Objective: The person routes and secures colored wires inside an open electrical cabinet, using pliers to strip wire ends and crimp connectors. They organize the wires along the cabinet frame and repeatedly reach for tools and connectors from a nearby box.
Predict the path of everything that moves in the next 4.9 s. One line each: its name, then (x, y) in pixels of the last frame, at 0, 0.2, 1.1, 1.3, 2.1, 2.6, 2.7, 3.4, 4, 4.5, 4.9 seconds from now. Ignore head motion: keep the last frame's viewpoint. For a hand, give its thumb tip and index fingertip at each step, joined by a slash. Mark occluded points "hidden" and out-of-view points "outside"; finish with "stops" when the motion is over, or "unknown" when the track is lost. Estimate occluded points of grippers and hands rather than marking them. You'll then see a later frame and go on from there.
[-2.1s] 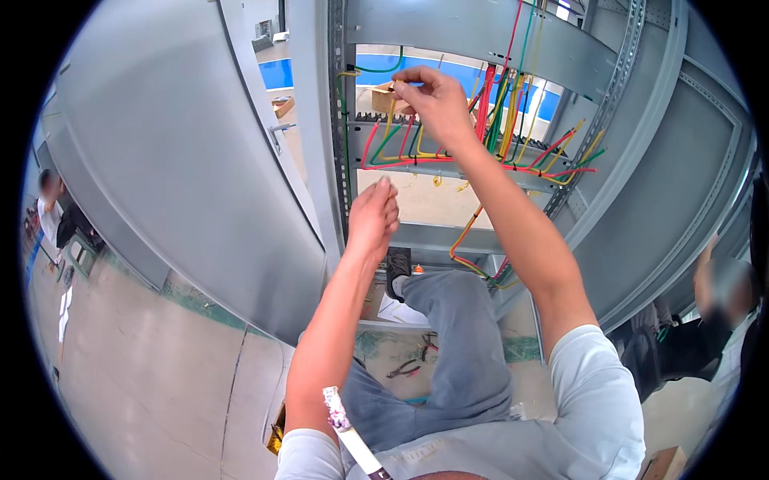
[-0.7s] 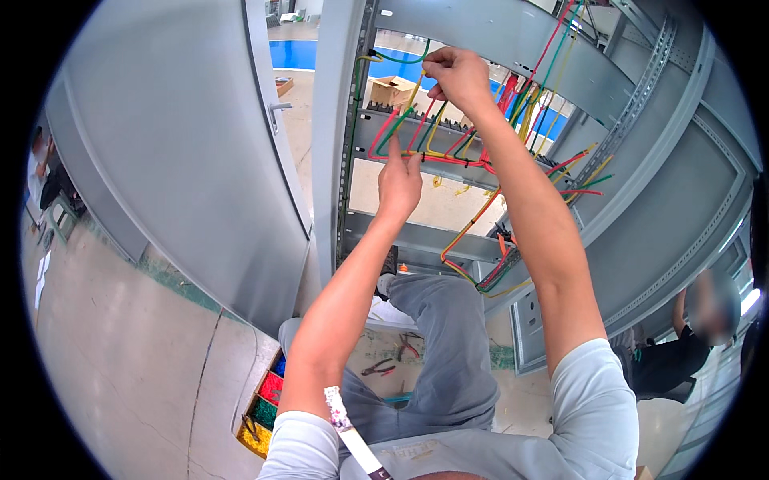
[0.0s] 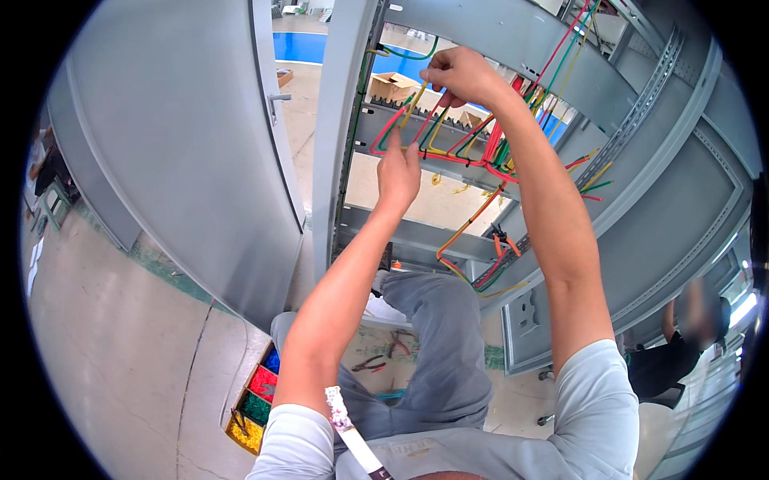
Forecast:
yellow insulating sleeve: hidden hidden (426, 206) (443, 242) (608, 141) (591, 151) (591, 152) (596, 157) stops
yellow insulating sleeve: hidden hidden hidden hidden hidden hidden hidden hidden (436, 314) (576, 231) (625, 156)
left hand: (411, 146)/(396, 127) (405, 128)/(405, 119) (422, 184)/(429, 172) (442, 220)/(448, 211) (337, 306)/(351, 311) (337, 314)/(348, 320) (338, 314)/(349, 321) (346, 307)/(361, 314) (414, 271)/(443, 285) (363, 296)/(382, 302) (337, 329)/(344, 319)
right hand: (423, 76)/(434, 82) (422, 87)/(437, 93) (428, 214)/(424, 202) (447, 248)/(443, 243) (605, 141)/(605, 137) (597, 144)/(597, 141) (595, 146)/(595, 143) (612, 154)/(614, 157) (435, 319)/(433, 311) (568, 235)/(565, 223) (624, 157)/(622, 149)

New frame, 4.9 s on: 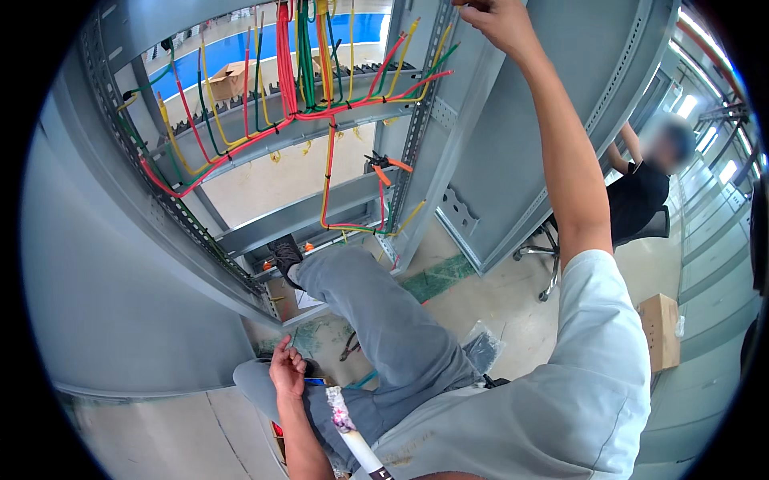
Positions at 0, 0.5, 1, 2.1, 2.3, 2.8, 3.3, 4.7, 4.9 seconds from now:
yellow insulating sleeve: (460, 6) (453, 20) (451, 28) (456, 33) hidden hidden hidden hidden hidden
yellow insulating sleeve: hidden hidden hidden (296, 351) (293, 346) (334, 314) (393, 250) (421, 206) (422, 207)
left hand: (288, 352)/(288, 337) (289, 354)/(289, 341) (290, 352)/(290, 340) (287, 344)/(289, 334) (280, 342)/(281, 325) (316, 309)/(322, 288) (315, 324)/(316, 303) (292, 360)/(288, 350) (292, 359)/(288, 350)
right hand: (464, 10)/(458, 3) (461, 15)/(460, 16) (460, 20)/(457, 20) outside (358, 195)/(359, 172) (340, 322)/(331, 302) (398, 255)/(390, 247) (421, 207)/(420, 206) (416, 208)/(413, 205)

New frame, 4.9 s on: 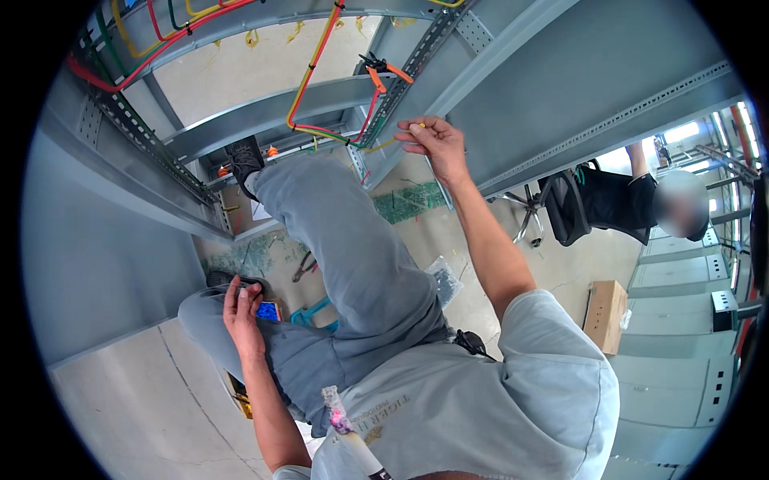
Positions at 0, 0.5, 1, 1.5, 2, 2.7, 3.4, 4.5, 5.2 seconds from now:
yellow insulating sleeve: (421, 125) (410, 125) (412, 124) (406, 118) hidden hidden hidden (426, 125) (426, 125)
green insulating sleeve: hidden hidden hidden hidden hidden hidden hidden (271, 290) (400, 184)
left hand: (243, 291)/(238, 277) (243, 291)/(239, 278) (244, 293)/(239, 279) (246, 293)/(242, 279) (236, 359)/(227, 347) (260, 371)/(254, 372) (254, 373)/(255, 370) (260, 300)/(258, 283) (358, 173)/(366, 167)
right hand: (414, 125)/(409, 121) (416, 124)/(404, 114) (419, 125)/(409, 113) (416, 124)/(409, 115) (424, 153)/(421, 152) (429, 171)/(433, 171) (438, 174)/(441, 176) (287, 300)/(272, 281) (410, 190)/(402, 175)

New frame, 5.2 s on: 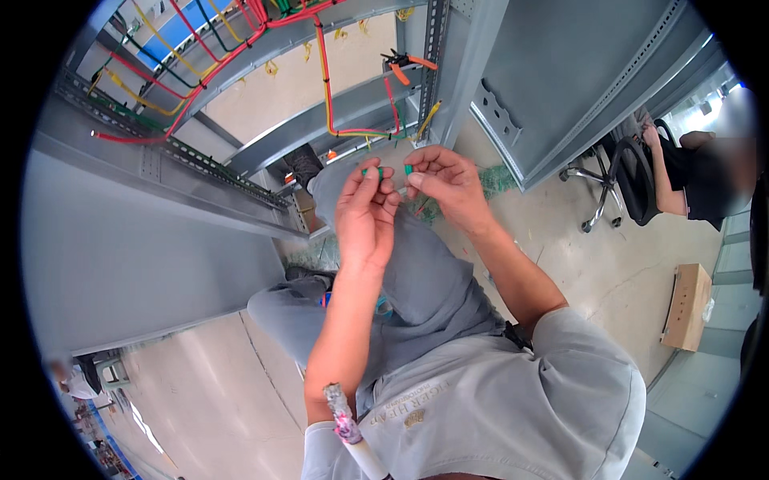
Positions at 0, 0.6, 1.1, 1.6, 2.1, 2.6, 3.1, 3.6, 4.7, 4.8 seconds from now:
green insulating sleeve: (408, 170) (394, 92) (396, 92) (400, 97) (399, 100) (400, 102) (403, 103) (392, 110) stops
left hand: (364, 167)/(374, 160) (404, 111)/(401, 103) (412, 109)/(412, 101) (414, 110)/(415, 102) (416, 112)/(418, 104) (417, 110)/(421, 105) (417, 112)/(421, 107) (404, 118)/(395, 100) (395, 119)/(403, 100) (395, 119)/(403, 101)
right hand: (415, 175)/(407, 162) (404, 89)/(398, 83) (408, 91)/(401, 84) (412, 98)/(412, 89) (408, 100)/(414, 92) (412, 97)/(406, 88) (415, 105)/(422, 94) (419, 108)/(412, 93) outside outside

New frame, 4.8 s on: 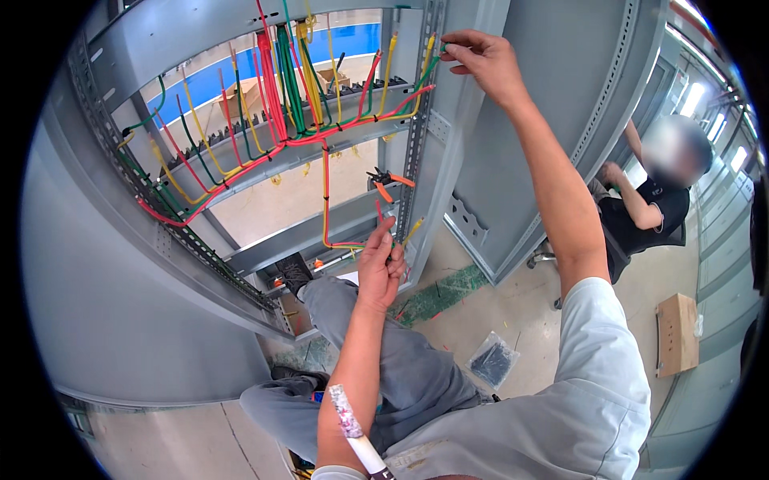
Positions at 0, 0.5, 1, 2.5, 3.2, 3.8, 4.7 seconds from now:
green insulating sleeve: (442, 49) (441, 53) (439, 57) (439, 64) stops
green insulating sleeve: hidden hidden hidden hidden (386, 246) (409, 158) (390, 46)
left hand: (388, 236)/(393, 219) (387, 235)/(395, 221) (389, 235)/(396, 222) (388, 234)/(396, 225) (375, 233)/(388, 219) (354, 202)/(353, 187) (374, 69)/(373, 74)
right hand: (450, 47)/(443, 39) (451, 47)/(445, 40) (442, 51)/(443, 49) (438, 67)/(438, 63) (406, 214)/(405, 196) (410, 153)/(403, 154) (399, 45)/(390, 38)

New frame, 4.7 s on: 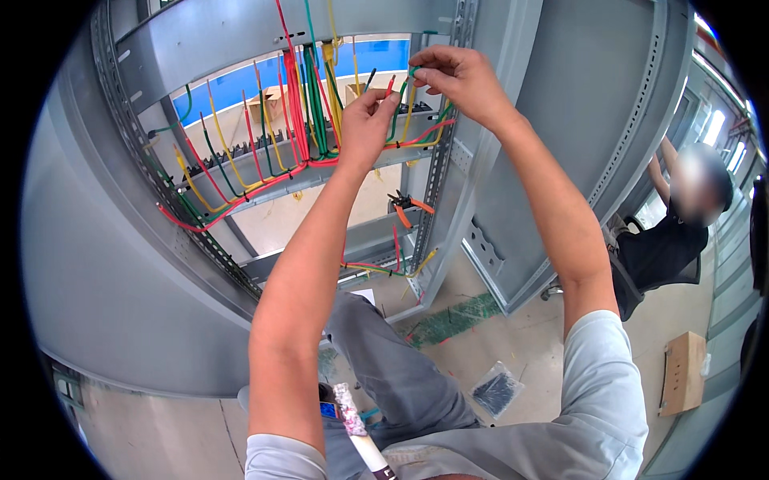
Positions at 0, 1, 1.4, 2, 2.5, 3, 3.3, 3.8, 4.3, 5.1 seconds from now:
green insulating sleeve: (413, 73) (400, 91) stops
green insulating sleeve: hidden hidden (348, 205) (282, 209) (189, 183) stops
left hand: (397, 96)/(397, 99) (400, 96)/(402, 95) (303, 163)/(356, 158) (230, 227)/(223, 218) (200, 192)/(199, 182) (201, 193)/(200, 183) (203, 195)/(203, 187) (200, 195)/(199, 185) stops
right hand: (422, 73)/(414, 64) (405, 88)/(415, 79) (362, 216)/(355, 195) (281, 219)/(279, 212) (200, 179)/(191, 170) (194, 188)/(193, 176) (194, 189)/(205, 176) (187, 196)/(193, 184) (193, 196)/(210, 182) (189, 194)/(198, 181)

